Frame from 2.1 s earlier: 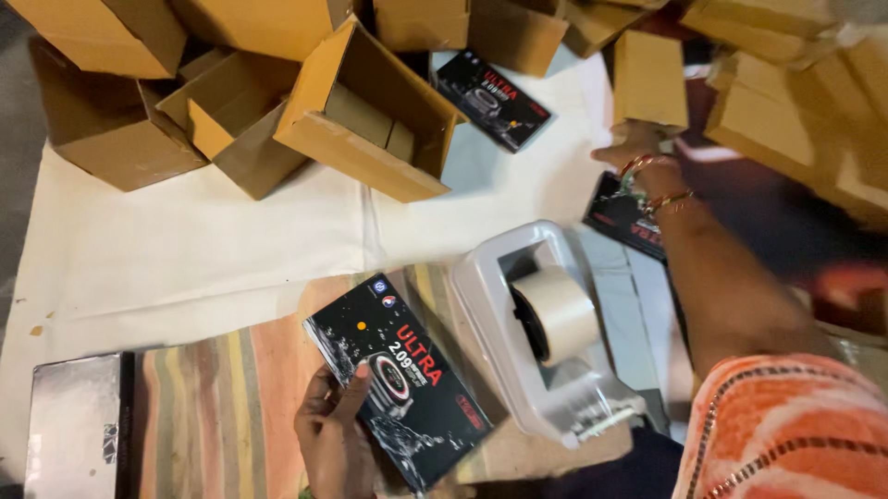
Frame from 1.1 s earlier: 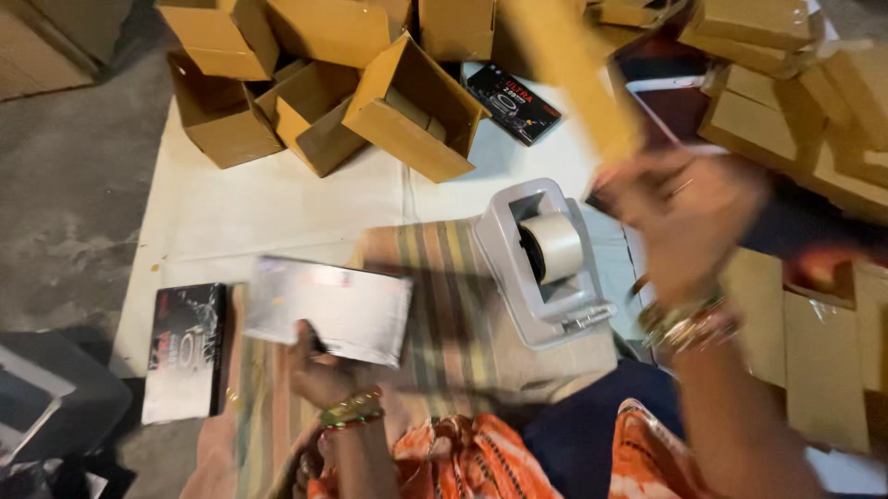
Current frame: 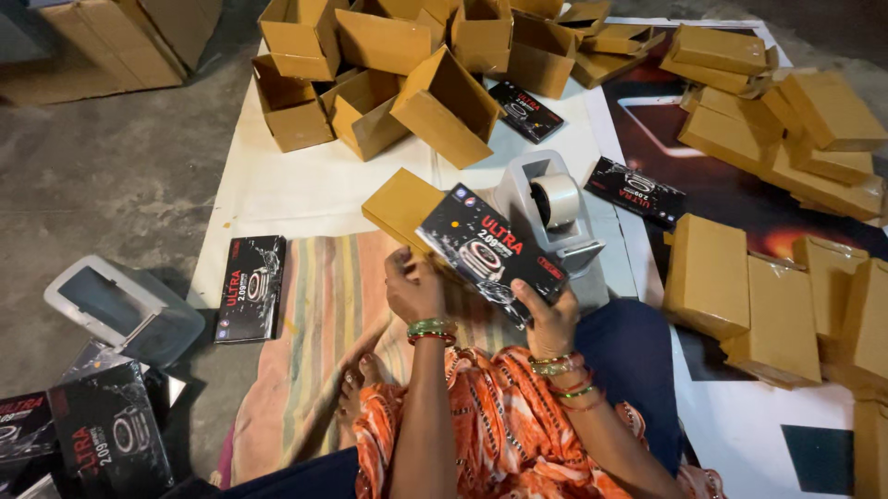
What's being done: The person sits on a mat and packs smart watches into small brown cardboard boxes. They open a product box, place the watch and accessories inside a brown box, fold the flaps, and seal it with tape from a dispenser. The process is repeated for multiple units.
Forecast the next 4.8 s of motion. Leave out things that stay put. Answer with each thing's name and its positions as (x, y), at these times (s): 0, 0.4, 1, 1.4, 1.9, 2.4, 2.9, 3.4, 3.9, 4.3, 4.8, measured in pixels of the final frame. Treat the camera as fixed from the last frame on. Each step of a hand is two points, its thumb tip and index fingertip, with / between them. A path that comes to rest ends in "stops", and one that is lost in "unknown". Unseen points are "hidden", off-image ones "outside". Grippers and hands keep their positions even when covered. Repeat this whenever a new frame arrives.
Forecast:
black ULTRA smart watch box: (493, 254) (522, 291) (526, 288) (525, 288) (521, 295) (517, 293) (514, 293) (516, 249) (467, 173) (429, 207) (436, 209)
small flat brown cardboard box: (407, 211) (414, 222) (419, 221) (422, 216) (403, 214) (402, 215) (423, 232) (434, 245) (451, 239) (439, 244) (435, 245)
left hand: (424, 257)/(407, 249) (458, 278)/(420, 243) (460, 283)/(426, 241) (465, 280)/(434, 241) (476, 242)/(487, 221) (493, 230)/(479, 226) (424, 223)/(376, 182) (403, 212)/(384, 226) (447, 264)/(395, 232) (437, 231)/(420, 205) (389, 218)/(395, 203)
right hand: (517, 286)/(529, 267) (541, 318)/(552, 304) (538, 315)/(551, 302) (542, 313)/(547, 302) (546, 318)/(553, 309) (539, 315)/(548, 304) (540, 313)/(544, 302) (522, 257)/(530, 240) (474, 187)/(473, 146) (454, 203)/(444, 163) (479, 189)/(473, 176)

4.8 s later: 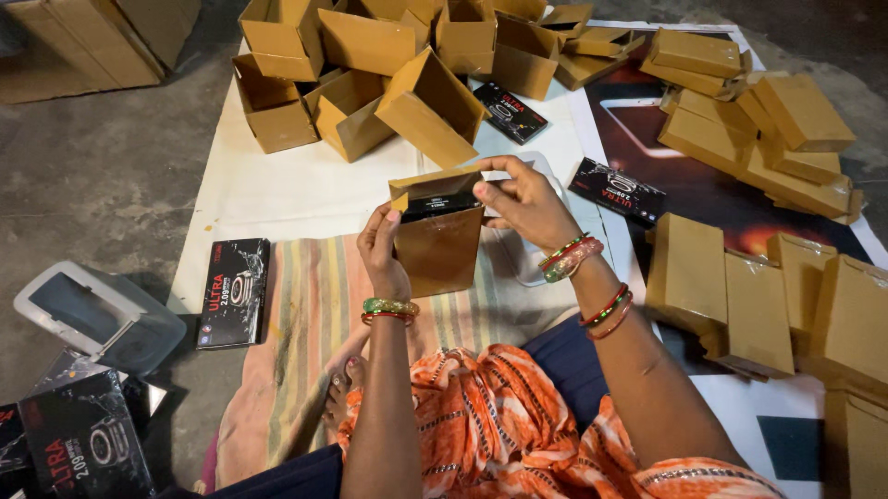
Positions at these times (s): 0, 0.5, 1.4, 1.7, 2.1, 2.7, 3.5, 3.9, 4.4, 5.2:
left hand: (392, 213)/(398, 199) (405, 207)/(404, 191) (414, 207)/(414, 192) (419, 215)/(413, 199) (438, 205)/(417, 203) (456, 217)/(442, 203) (449, 218)/(442, 197) stops
right hand: (485, 185)/(478, 172) (477, 195)/(468, 177) (478, 216)/(464, 187) (482, 215)/(464, 191) (471, 216)/(468, 200) (466, 219)/(460, 205) (517, 215)/(519, 191) (558, 232)/(575, 249) (594, 243)/(593, 245) (570, 271)/(573, 270)

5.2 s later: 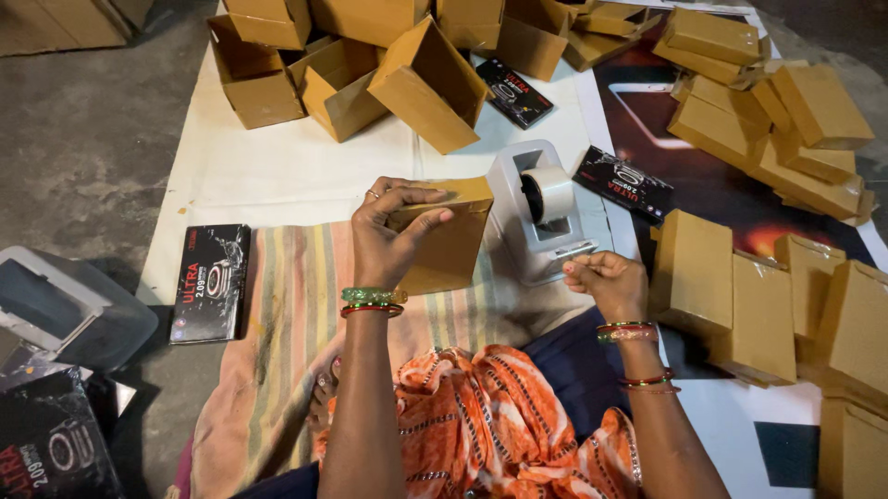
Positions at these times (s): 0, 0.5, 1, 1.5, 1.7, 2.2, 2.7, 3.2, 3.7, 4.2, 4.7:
left hand: (449, 214)/(440, 190) (438, 209)/(436, 188) (437, 200)/(436, 180) (436, 204)/(438, 181) (433, 203)/(437, 181) (446, 213)/(440, 188) (440, 207)/(433, 189) (441, 200)/(432, 192) (442, 198)/(434, 195) (439, 198)/(428, 193) (444, 211)/(429, 195)
right hand: (570, 265)/(573, 263) (569, 257)/(569, 245) (454, 242)/(452, 228) (470, 225)/(473, 211) (454, 227)/(456, 212) (452, 214)/(459, 202) (448, 210)/(506, 187) (453, 200)/(448, 185) (460, 194)/(454, 195) (452, 205)/(444, 192) (448, 212)/(446, 195)

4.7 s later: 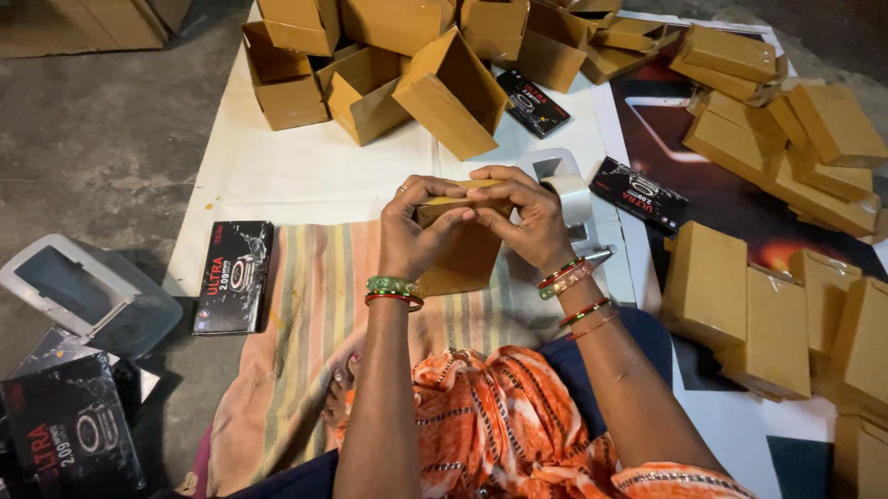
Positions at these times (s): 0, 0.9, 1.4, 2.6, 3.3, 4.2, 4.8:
small flat brown cardboard box: (459, 241) (464, 237) (464, 233) (444, 251) (440, 257) (439, 261) (427, 243)
left hand: (471, 212)/(456, 195) (472, 220)/(457, 196) (470, 219)/(440, 172) (434, 242)/(386, 231) (428, 238)/(388, 223) (425, 237)/(379, 226) (401, 218)/(361, 203)
right hand: (474, 213)/(474, 196) (477, 229)/(474, 195) (474, 222)/(473, 193) (462, 240)/(485, 203) (432, 240)/(457, 193) (433, 238)/(453, 188) (426, 231)/(467, 189)

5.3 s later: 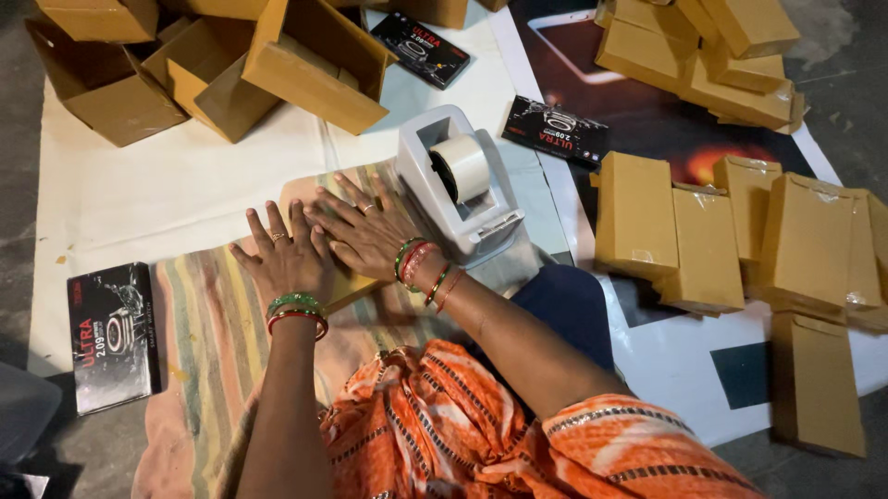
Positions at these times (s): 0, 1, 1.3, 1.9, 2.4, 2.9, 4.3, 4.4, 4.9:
left hand: (316, 230)/(293, 201) (318, 230)/(296, 206) (330, 241)/(280, 222) (340, 253)/(306, 222) (348, 248)/(319, 214) (280, 245)/(272, 276) (333, 244)/(295, 217) (336, 243)/(297, 216) (300, 242)/(238, 241)
right hand: (341, 248)/(318, 211) (330, 243)/(349, 185) (355, 263)/(361, 208) (351, 259)/(323, 225) (362, 270)/(339, 230) (376, 220)/(409, 183) (353, 250)/(348, 204) (349, 255)/(341, 211) (349, 239)/(356, 192)

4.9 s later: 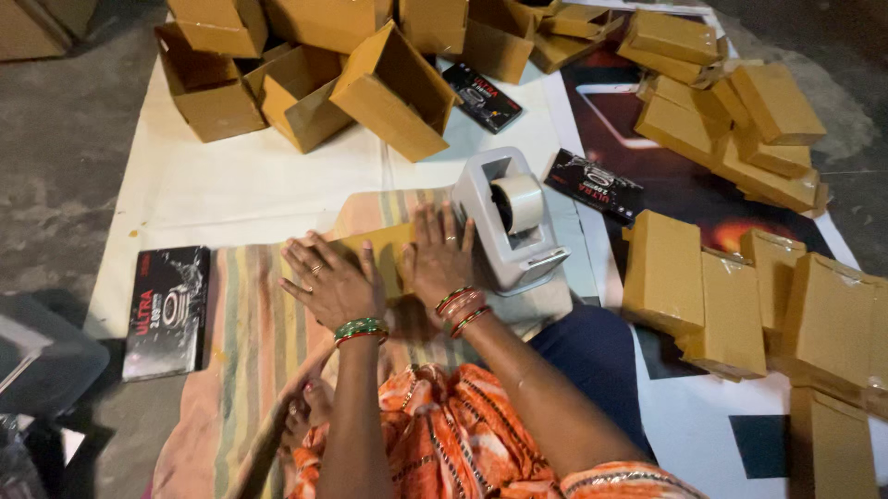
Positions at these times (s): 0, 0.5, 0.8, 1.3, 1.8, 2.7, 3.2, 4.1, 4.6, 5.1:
small flat brown cardboard box: (383, 263) (371, 264) (378, 266) (378, 261) (382, 263) (386, 264) (385, 268) (382, 246) (706, 241) (718, 287)
left hand: (364, 241)/(308, 232) (370, 245)/(328, 224) (315, 240)/(279, 260) (327, 245)/(278, 252) (334, 240)/(274, 244) (369, 238)/(293, 231) (369, 238)/(296, 229) (309, 226)/(313, 238) (377, 235)/(367, 232) (389, 250)/(381, 243)
right hand: (406, 246)/(420, 205) (383, 270)/(381, 232) (421, 251)/(445, 211) (424, 253)/(440, 211) (423, 257)/(434, 212) (409, 264)/(434, 217) (406, 258)/(431, 209) (452, 213)/(458, 195) (759, 288)/(759, 286) (672, 257)/(700, 237)

